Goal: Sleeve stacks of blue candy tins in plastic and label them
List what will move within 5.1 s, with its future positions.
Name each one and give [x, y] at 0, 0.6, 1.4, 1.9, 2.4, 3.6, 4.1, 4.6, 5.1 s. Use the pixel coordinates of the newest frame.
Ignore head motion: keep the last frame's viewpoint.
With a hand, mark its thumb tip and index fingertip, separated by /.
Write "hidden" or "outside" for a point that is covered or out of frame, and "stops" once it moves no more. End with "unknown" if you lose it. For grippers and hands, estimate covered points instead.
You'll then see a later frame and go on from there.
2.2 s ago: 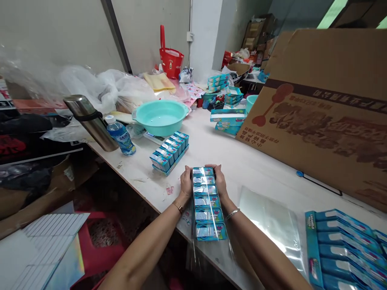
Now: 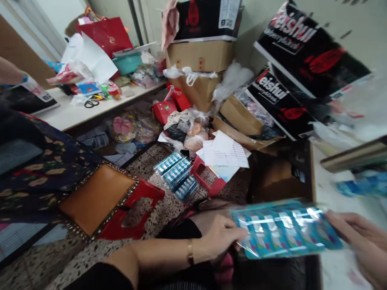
plastic-sleeved pack of blue candy tins: [286, 231] [192, 198] [185, 197] [188, 183] stops
left hand: [247, 234]/[240, 249] [178, 191]/[177, 204] [179, 191]/[178, 198] [257, 197]/[255, 190] outside unknown

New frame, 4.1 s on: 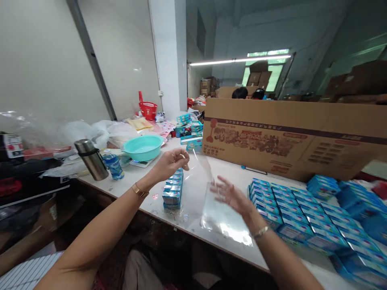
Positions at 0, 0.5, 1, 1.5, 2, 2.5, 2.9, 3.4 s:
clear plastic sleeve: [197, 184] [178, 201] [173, 222] [173, 224] [166, 234] [170, 235] [173, 244] [177, 240]
left hand: [190, 161]/[187, 161] [154, 177]/[152, 180] [147, 190]/[144, 199] [143, 187]/[141, 196] [142, 208]/[140, 218] [138, 204]/[137, 212] [145, 216]/[148, 222] [149, 206]/[149, 217]
right hand: [227, 183]/[214, 177] [197, 210]/[200, 223] [192, 253]/[195, 269] [194, 229]/[193, 218] [184, 235]/[187, 240] [186, 236]/[194, 249] [191, 250]/[196, 239] [204, 236]/[213, 238]

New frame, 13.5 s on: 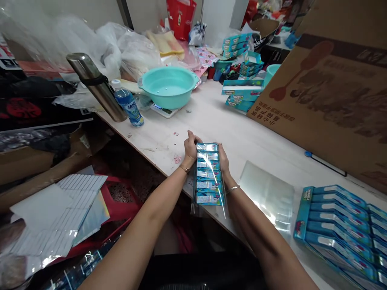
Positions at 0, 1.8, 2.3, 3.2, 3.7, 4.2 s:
pack of blue candy tins: [208, 173] [80, 265] outside outside outside hidden
clear plastic sleeve: [209, 180] [83, 262] outside outside outside hidden
left hand: [189, 127]/[202, 144] [6, 281]/[19, 285] outside outside outside [162, 184]/[161, 175]
right hand: [221, 143]/[211, 148] [143, 202]/[156, 207] outside/[64, 282] [67, 272]/[75, 269] [79, 272]/[76, 269] [224, 227]/[217, 226]

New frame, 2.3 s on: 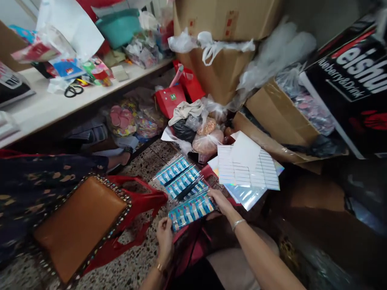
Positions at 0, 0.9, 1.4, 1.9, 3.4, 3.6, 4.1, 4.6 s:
pack of blue candy tins: [192, 211] [194, 194] [198, 189] hidden hidden hidden hidden hidden
clear plastic sleeve: [192, 211] [194, 194] [198, 189] hidden hidden hidden hidden hidden
left hand: [171, 217]/[168, 220] [178, 204]/[178, 210] [184, 216]/[185, 220] unknown
right hand: [207, 193]/[213, 199] [203, 179]/[204, 184] [214, 204]/[212, 196] unknown

